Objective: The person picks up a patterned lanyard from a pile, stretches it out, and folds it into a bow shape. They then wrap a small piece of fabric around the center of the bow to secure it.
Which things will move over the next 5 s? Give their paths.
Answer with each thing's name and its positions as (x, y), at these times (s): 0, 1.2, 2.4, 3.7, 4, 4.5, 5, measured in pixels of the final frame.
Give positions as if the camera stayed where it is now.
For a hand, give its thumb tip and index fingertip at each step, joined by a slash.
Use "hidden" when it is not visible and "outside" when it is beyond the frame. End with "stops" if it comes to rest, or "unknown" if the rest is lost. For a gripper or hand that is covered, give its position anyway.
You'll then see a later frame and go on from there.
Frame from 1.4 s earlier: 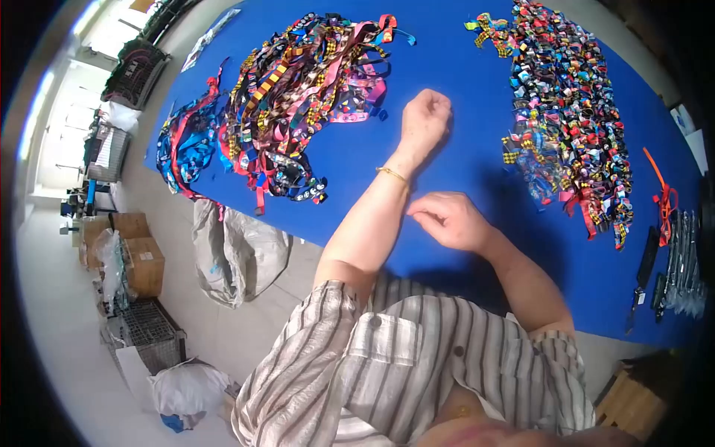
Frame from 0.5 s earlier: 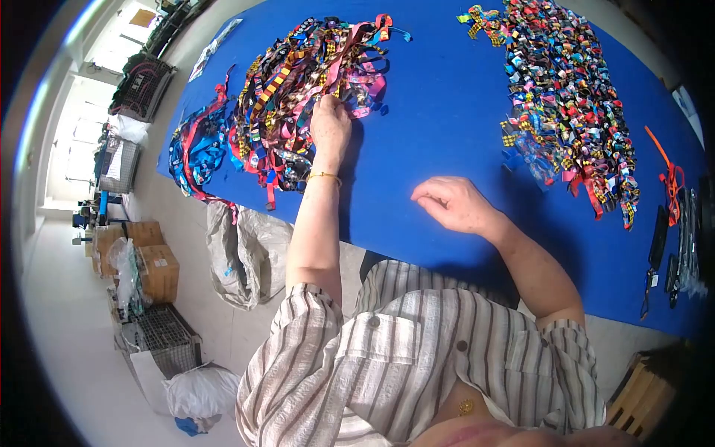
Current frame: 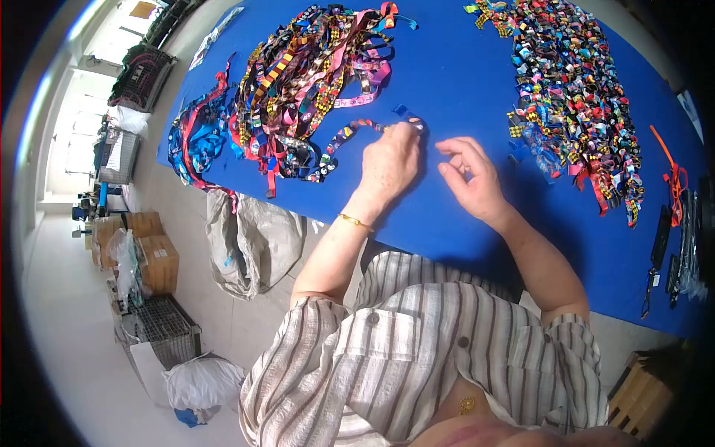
navy cartoon-patterned lanyard ribbon: (366, 124) (394, 143) (444, 182) (456, 186) (456, 186) (456, 187) (443, 182)
left hand: (414, 138)/(411, 135) (355, 139)/(352, 142) (355, 146)/(350, 147) (356, 150)/(352, 148) (355, 150)/(352, 149) (365, 149)/(359, 148) (416, 167)/(410, 163)
right hand: (445, 166)/(440, 148) (461, 149)/(462, 151) (554, 224)/(556, 226) (575, 239)/(580, 237) (576, 239)/(581, 236) (571, 226)/(576, 228) (522, 211)/(526, 209)

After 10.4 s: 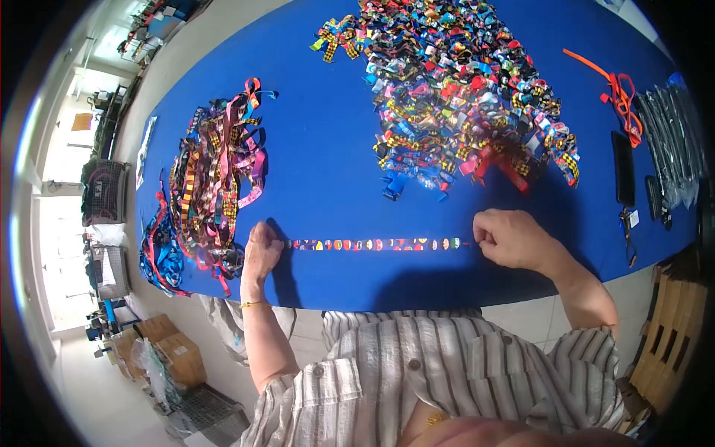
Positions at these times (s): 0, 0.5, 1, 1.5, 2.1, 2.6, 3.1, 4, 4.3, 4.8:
navy cartoon-patterned lanyard ribbon: (349, 245) (347, 244) (332, 248) (323, 248) (309, 163) (282, 118) (296, 107) (276, 143) (287, 133) (289, 138)
left hand: (276, 243)/(271, 238) (275, 241)/(269, 237) (297, 247)/(294, 238) (312, 250)/(311, 246) (294, 177)/(303, 167) (277, 138)/(279, 132) (296, 156)/(299, 135) (266, 144)/(274, 133) (278, 144)/(282, 137) (280, 148)/(290, 141)
right hand: (489, 240)/(486, 237) (486, 241)/(484, 237) (414, 246)/(418, 239) (329, 241)/(332, 232) (316, 165)/(309, 172) (285, 132)/(273, 122) (299, 115)/(293, 100) (279, 150)/(271, 148) (297, 139)/(284, 122) (295, 146)/(292, 126)

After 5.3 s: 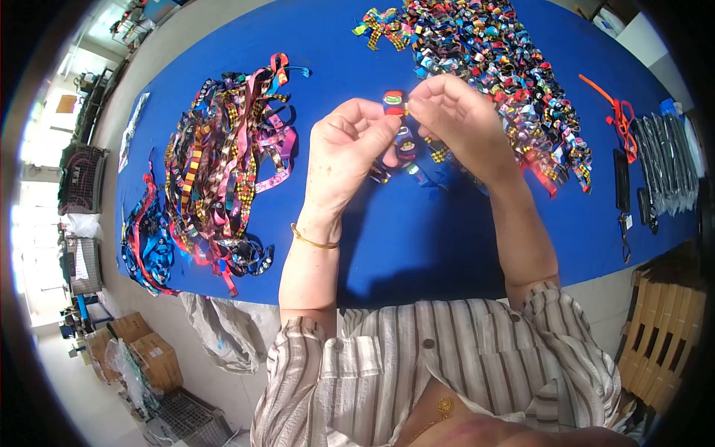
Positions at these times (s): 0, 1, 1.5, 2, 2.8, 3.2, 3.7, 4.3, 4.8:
navy cartoon-patterned lanyard ribbon: (398, 116) (350, 115) (351, 107) (380, 112) (360, 117) (349, 119) (359, 121) (400, 130) (403, 127)
left hand: (396, 120)/(396, 120) (342, 96)/(346, 100) (335, 94)/(334, 102) (385, 115)/(383, 115) (346, 99)/(349, 103) (321, 98)/(331, 101) (353, 108)/(362, 108) (395, 137)/(400, 138) (397, 132)/(403, 133)
right hand: (413, 105)/(412, 103) (371, 173)/(386, 157) (358, 189)/(373, 203) (400, 122)/(414, 111) (380, 154)/(384, 143) (385, 154)/(384, 142) (413, 113)/(404, 114) (418, 114)/(406, 115) (411, 113)/(395, 109)

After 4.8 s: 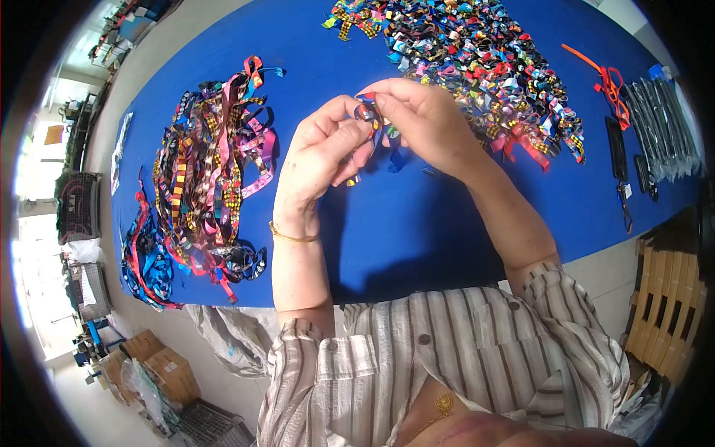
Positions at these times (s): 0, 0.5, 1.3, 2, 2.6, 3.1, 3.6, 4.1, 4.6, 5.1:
navy cartoon-patterned lanyard ribbon: (372, 114) (370, 116) (361, 120) (362, 106) (359, 97) (346, 93) (337, 104) (342, 112) (351, 104) (368, 129)
left hand: (365, 120)/(372, 121) (369, 121)/(372, 123) (345, 102)/(353, 103) (357, 106)/(360, 108) (344, 98)/(349, 99) (311, 91)/(318, 85) (307, 91)/(320, 85) (324, 92)/(332, 92) (328, 100)/(331, 92) (358, 105)/(365, 100)
right hand: (378, 99)/(363, 97) (377, 102)/(362, 100) (389, 82)/(378, 84) (374, 102)/(370, 99) (371, 102)/(375, 108) (390, 79)/(391, 93) (380, 89)/(387, 102) (377, 95)/(378, 104) (377, 113)/(378, 117) (382, 123)/(395, 127)

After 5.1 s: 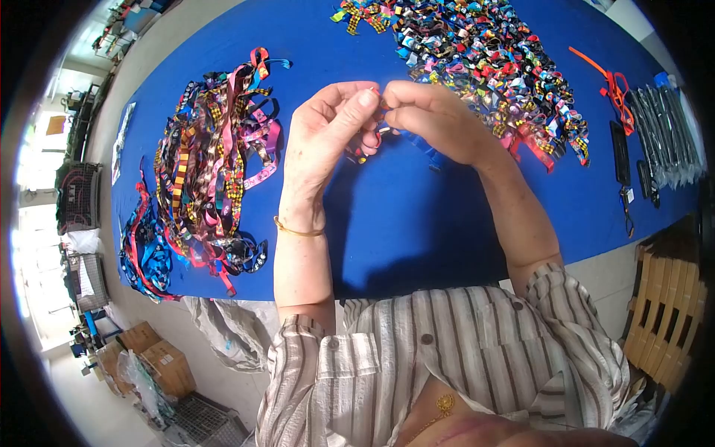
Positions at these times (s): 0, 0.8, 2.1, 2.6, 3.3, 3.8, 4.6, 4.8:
navy cartoon-patterned lanyard ribbon: (378, 121) (373, 114) (363, 117) (368, 119) (379, 118) (372, 119) (381, 123) (381, 123)
left hand: (370, 96)/(376, 92) (380, 112)/(378, 108) (356, 104)/(349, 102) (364, 112)/(347, 110) (377, 121)/(357, 115) (363, 115)/(347, 114) (372, 117)/(361, 117) (372, 115)/(361, 116)
right hand: (392, 115)/(404, 121) (392, 111)/(396, 123) (382, 124)/(386, 117) (396, 111)/(384, 99) (397, 122)/(375, 101) (387, 105)/(376, 99) (403, 105)/(400, 104) (404, 106)/(400, 103)

